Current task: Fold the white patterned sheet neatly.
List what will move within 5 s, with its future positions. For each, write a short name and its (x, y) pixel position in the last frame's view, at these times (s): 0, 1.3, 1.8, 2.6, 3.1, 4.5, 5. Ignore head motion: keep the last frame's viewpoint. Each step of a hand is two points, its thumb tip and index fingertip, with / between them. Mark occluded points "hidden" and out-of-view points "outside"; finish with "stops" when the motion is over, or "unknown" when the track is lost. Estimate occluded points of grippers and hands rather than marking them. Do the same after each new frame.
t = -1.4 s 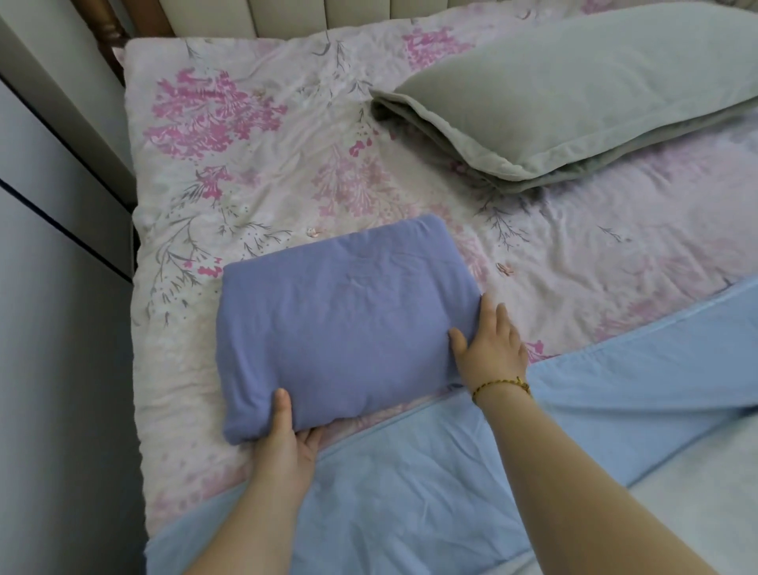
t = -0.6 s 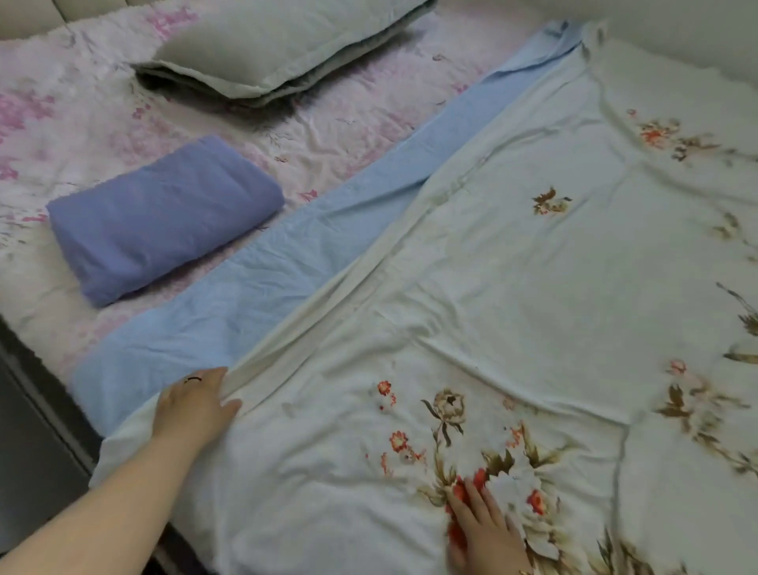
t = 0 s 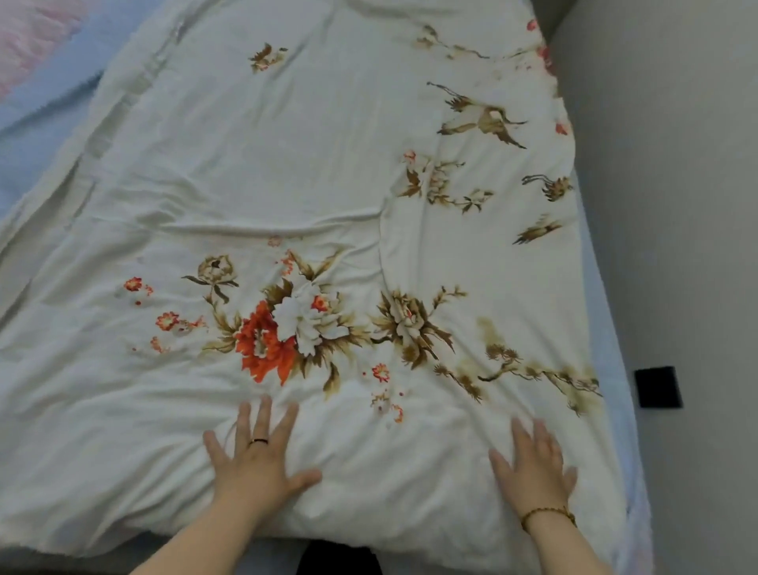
white floral patterned sheet: (343, 261) (369, 355) (327, 309) (389, 147) (393, 191) (405, 142) (536, 189)
left hand: (323, 459)/(289, 393) outside outside outside outside unknown
right hand: (491, 443)/(512, 408) outside outside/(575, 556) (511, 306)/(493, 315) (586, 379)/(552, 348) (519, 244)/(507, 250) (644, 323)/(679, 282)

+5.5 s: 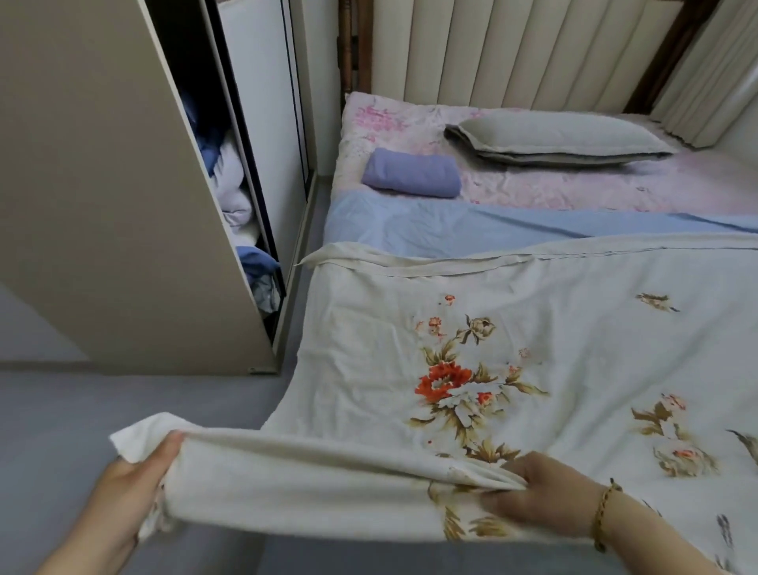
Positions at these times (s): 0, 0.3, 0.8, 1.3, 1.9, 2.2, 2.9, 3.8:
white floral patterned sheet: (521, 391) (491, 348) (457, 349) (479, 363) (473, 357) (462, 354) (449, 345) (450, 357)
left hand: (176, 431)/(191, 433) (214, 363)/(221, 372) (280, 297)/(276, 303) (392, 272)/(397, 249) (368, 207)/(367, 205) (367, 247)/(371, 225) (331, 217)/(325, 218) (321, 294)/(323, 289)
right hand: (473, 498)/(506, 504) (468, 383)/(473, 392) (421, 306)/(413, 302) (400, 317)/(408, 313) (403, 319)/(409, 317) (403, 317)/(408, 316) (402, 317)/(403, 315) (411, 311)/(406, 304)

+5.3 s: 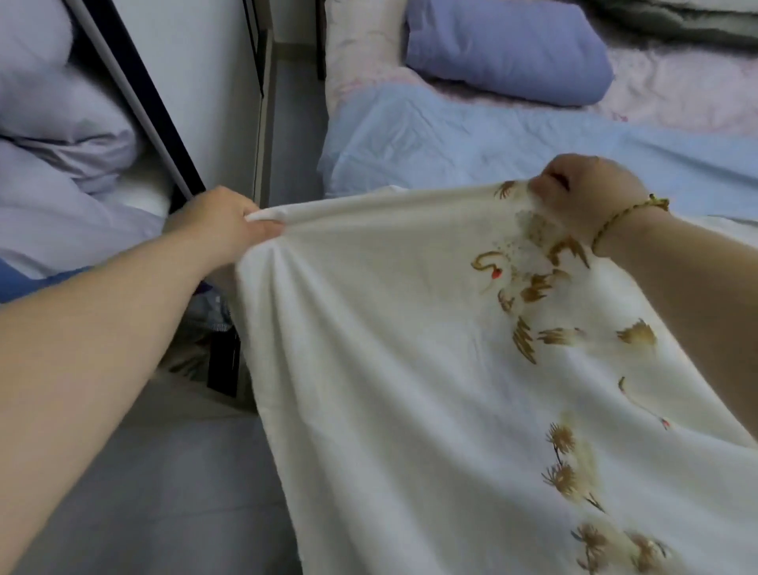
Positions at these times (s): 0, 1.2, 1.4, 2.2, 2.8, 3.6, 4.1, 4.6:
white floral patterned sheet: (497, 368) (559, 360) (559, 360) (653, 361) (636, 365) outside outside outside
left hand: (285, 220)/(262, 241) (401, 519)/(357, 478) outside outside outside outside outside outside
right hand: (540, 169)/(538, 186) (533, 413)/(544, 360) outside/(626, 544) outside outside outside outside outside

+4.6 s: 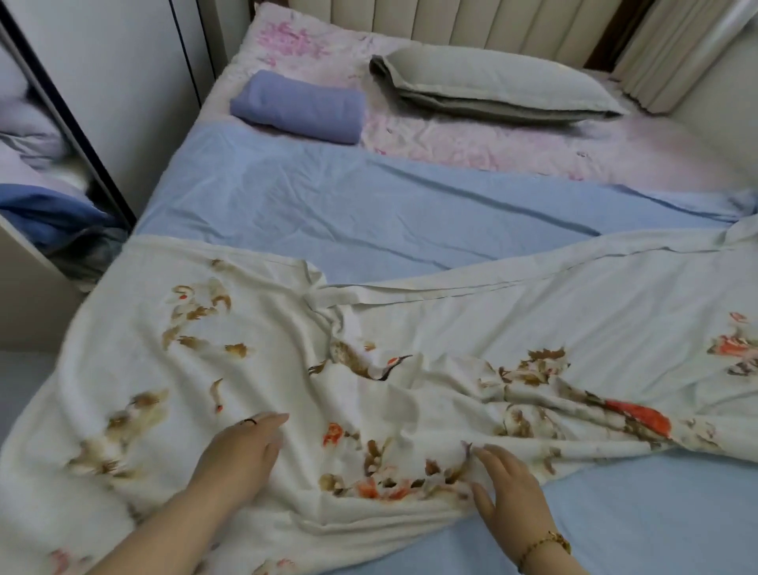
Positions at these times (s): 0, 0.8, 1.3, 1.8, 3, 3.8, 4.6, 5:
white floral patterned sheet: (403, 391) (452, 350) (437, 349) (428, 337) (433, 330) (585, 332) (585, 332) outside
left hand: (283, 421)/(294, 392) (390, 264)/(377, 270) (411, 286)/(394, 259) (386, 247)/(386, 230) (376, 244)/(366, 235) (556, 444)/(528, 406) (714, 418)/(671, 393) (720, 422)/(670, 404)
right hand: (467, 466)/(468, 428) (496, 363)/(514, 364) (490, 291)/(490, 269) (480, 252)/(481, 232) (503, 249)/(506, 226) (668, 472)/(681, 445) outside outside

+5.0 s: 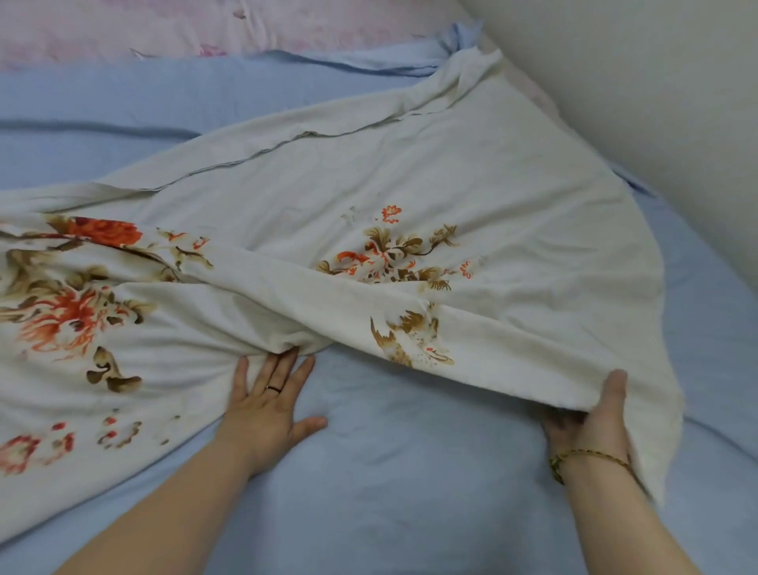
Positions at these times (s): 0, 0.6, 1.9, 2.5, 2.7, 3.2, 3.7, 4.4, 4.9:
white floral patterned sheet: (343, 267) (382, 217) (483, 280) (471, 303) (471, 303) (457, 267) (457, 252) (469, 235) (468, 238)
left hand: (327, 399)/(301, 377) (416, 275)/(392, 227) (651, 360)/(671, 337) (507, 245)/(495, 224) (463, 217)/(433, 203) (460, 167)/(423, 146) (446, 169)/(415, 156) stops
right hand: (605, 348)/(577, 363) (589, 57)/(591, 58) outside (714, 280)/(717, 266) (627, 211)/(630, 202) (558, 147)/(547, 141) (542, 126)/(540, 129) (571, 93)/(570, 98) (557, 110)/(558, 114)

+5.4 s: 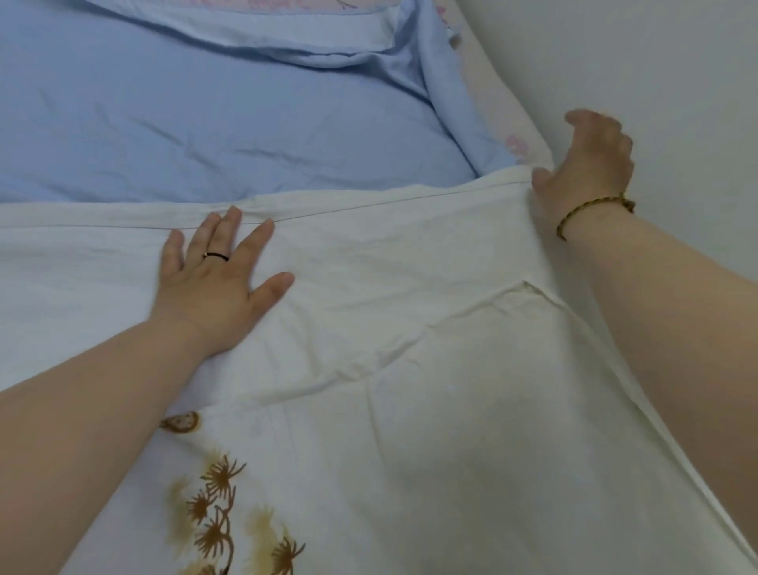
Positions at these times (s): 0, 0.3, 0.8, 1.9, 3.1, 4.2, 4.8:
white floral patterned sheet: (343, 391) (333, 409) (340, 396) (410, 507) (410, 507) outside outside
left hand: (302, 264)/(267, 212) (312, 340)/(310, 300) (196, 226)/(152, 266) outside outside outside outside
right hand: (540, 162)/(567, 114) (492, 334)/(492, 313) (608, 172)/(594, 185) outside/(522, 573) outside outside outside

